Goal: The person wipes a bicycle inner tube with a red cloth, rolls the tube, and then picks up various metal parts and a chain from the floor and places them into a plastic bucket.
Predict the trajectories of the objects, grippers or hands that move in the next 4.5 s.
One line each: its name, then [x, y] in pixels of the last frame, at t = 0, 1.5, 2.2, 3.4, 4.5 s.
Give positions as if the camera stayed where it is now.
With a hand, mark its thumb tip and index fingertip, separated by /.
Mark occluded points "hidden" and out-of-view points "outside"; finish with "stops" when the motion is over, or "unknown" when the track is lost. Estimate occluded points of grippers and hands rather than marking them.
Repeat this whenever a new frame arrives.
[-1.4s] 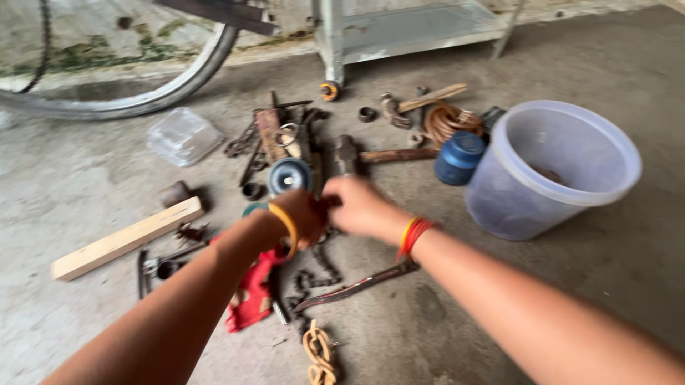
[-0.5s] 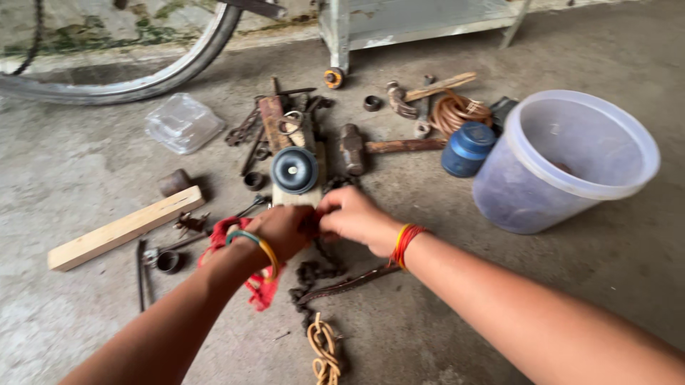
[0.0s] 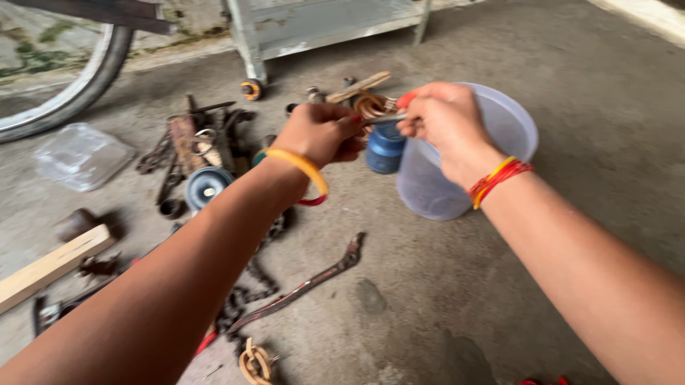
knotted tan cord: [255, 365] [255, 365] [255, 365] [355, 105] hidden
left hand: [357, 118]/[361, 123] [261, 337]/[250, 338] [254, 324]/[251, 317] [353, 112]/[356, 116] [417, 98]/[411, 84]
right hand: [411, 112]/[402, 106] [265, 340]/[268, 333] [252, 334]/[258, 315] [372, 74]/[372, 69] [426, 77]/[421, 69]

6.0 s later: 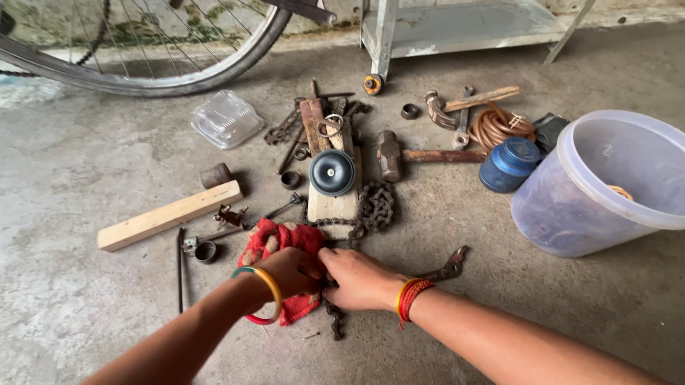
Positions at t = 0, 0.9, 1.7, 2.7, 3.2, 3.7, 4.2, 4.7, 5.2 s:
silver metal clamp with ring ends: outside outside [262, 366] [395, 209] [610, 107] hidden hidden hidden hidden
left hand: [315, 290]/[317, 281] [220, 373]/[229, 381] [262, 318]/[275, 330] [394, 160]/[403, 168] [611, 55]/[627, 68] [575, 112]/[574, 114] [563, 117]/[571, 115] [553, 132]/[546, 134] [419, 116]/[413, 103]
right hand: [328, 294]/[330, 268] outside/[239, 369] [281, 353]/[280, 318] [395, 199]/[405, 172] [617, 91]/[621, 70] [568, 144]/[582, 123] [567, 134]/[565, 125] [570, 139]/[571, 131] [441, 131]/[428, 101]

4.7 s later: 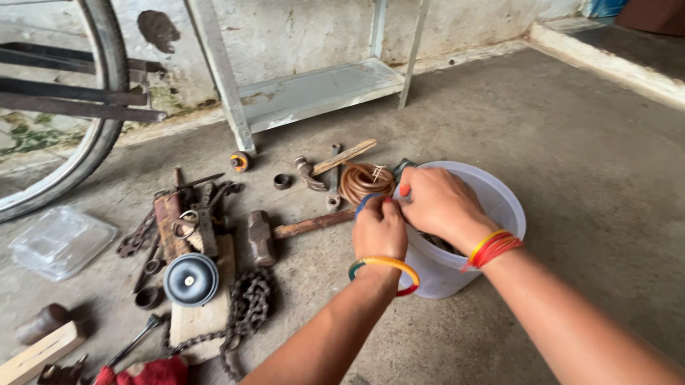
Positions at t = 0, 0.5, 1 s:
left hand: [386, 198]/[387, 196] [239, 218]/[238, 201] [3, 379]/outside
right hand: [402, 202]/[403, 192] [260, 233]/[239, 205] outside

